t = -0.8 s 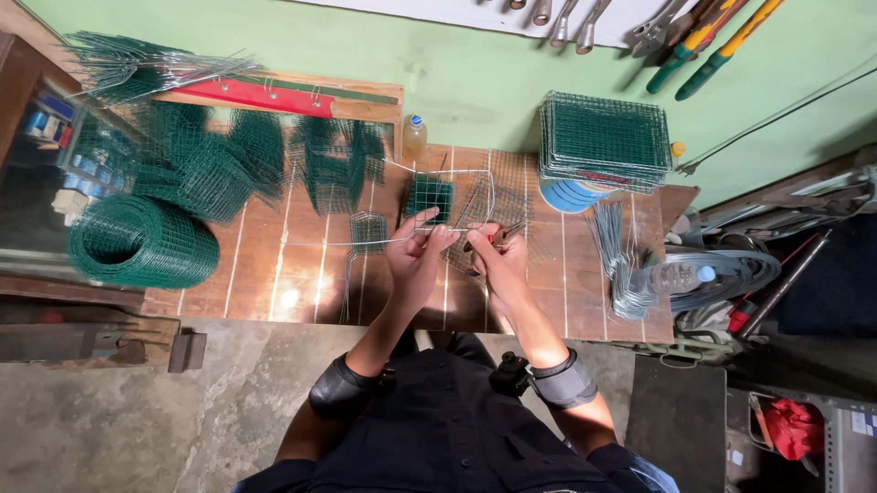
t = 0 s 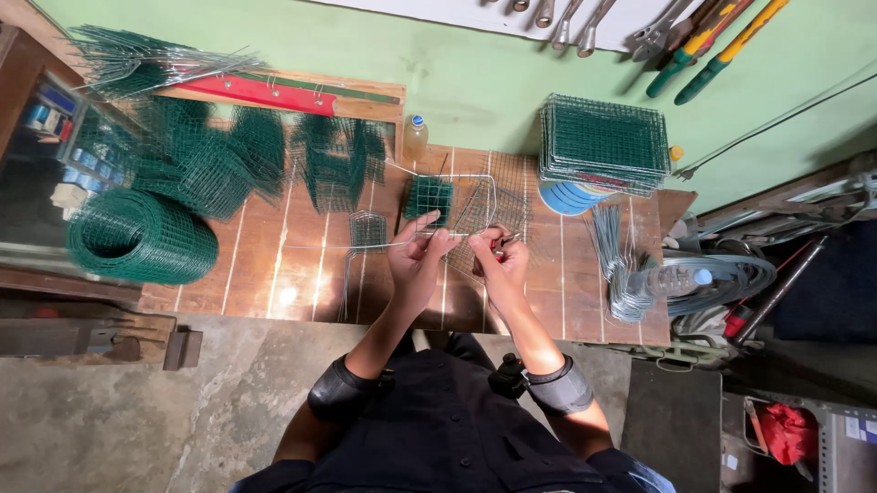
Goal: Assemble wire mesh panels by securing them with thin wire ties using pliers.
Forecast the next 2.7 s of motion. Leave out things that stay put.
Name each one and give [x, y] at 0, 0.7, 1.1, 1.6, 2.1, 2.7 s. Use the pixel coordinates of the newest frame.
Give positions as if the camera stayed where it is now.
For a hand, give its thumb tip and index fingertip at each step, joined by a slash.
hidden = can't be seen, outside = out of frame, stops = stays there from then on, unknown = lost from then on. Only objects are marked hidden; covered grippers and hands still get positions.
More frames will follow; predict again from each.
bent silver wire frame: [447, 234] [444, 230] [446, 233] [446, 234] [450, 230] [473, 224]
red-handled pliers: [497, 248] [495, 249] [494, 251] [495, 254] [499, 243] [519, 239]
left hand: [443, 232]/[440, 214] [444, 232]/[440, 215] [451, 236]/[451, 222] [449, 235]/[445, 215] [453, 230]/[449, 211] [487, 225]/[479, 200]
right hand: [474, 239]/[477, 242] [478, 239]/[473, 240] [481, 238]/[477, 241] [480, 237]/[480, 233] [486, 229]/[483, 235] [503, 223]/[501, 225]

